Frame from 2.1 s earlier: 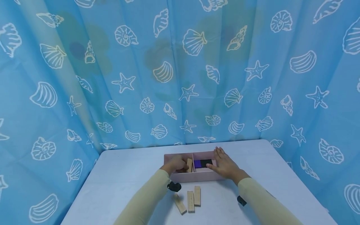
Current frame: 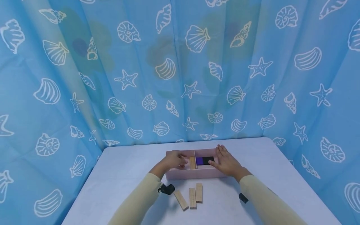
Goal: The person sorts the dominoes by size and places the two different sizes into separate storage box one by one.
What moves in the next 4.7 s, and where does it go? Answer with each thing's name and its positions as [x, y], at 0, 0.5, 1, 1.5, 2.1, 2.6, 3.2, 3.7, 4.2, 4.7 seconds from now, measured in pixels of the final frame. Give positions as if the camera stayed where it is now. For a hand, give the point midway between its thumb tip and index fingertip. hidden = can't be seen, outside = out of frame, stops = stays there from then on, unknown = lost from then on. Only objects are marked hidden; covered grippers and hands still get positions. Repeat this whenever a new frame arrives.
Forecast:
large wooden domino: [181, 200] [181, 200] [181, 200] [181, 200] [181, 200] [183, 200] [184, 200] [182, 196] [180, 184] [181, 175]
left hand: [190, 158] [184, 163] [182, 171] [182, 183] [182, 193] [186, 196] [187, 191] [184, 187] [183, 177] [184, 167]

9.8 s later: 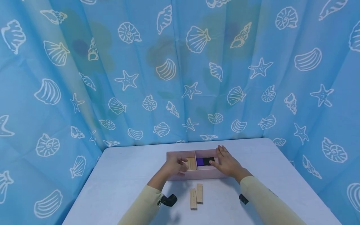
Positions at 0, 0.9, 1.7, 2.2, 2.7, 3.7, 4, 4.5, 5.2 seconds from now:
large wooden domino: [193, 199] [193, 199] [193, 199] [193, 198] [193, 198] [191, 191] [188, 186] [182, 174] [177, 161]
left hand: [190, 163] [192, 179] [195, 188] [195, 192] [197, 193] [195, 186] [192, 179] [184, 168] [181, 156]

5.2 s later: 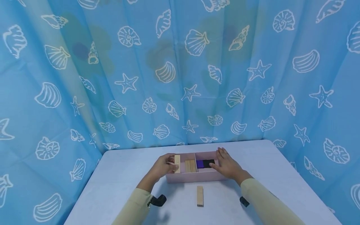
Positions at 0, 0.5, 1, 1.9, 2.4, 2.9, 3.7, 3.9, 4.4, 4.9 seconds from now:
left hand: [181, 158] [184, 157] [186, 159] [185, 163] [184, 164] [185, 166] [186, 165] [186, 165] [185, 160] [185, 158]

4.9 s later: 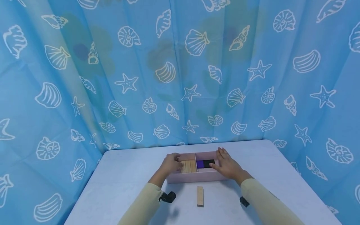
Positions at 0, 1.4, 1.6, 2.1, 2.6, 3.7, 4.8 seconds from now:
left hand: [185, 158] [199, 183] [200, 187] [202, 192] [201, 190] [203, 195] [207, 193]

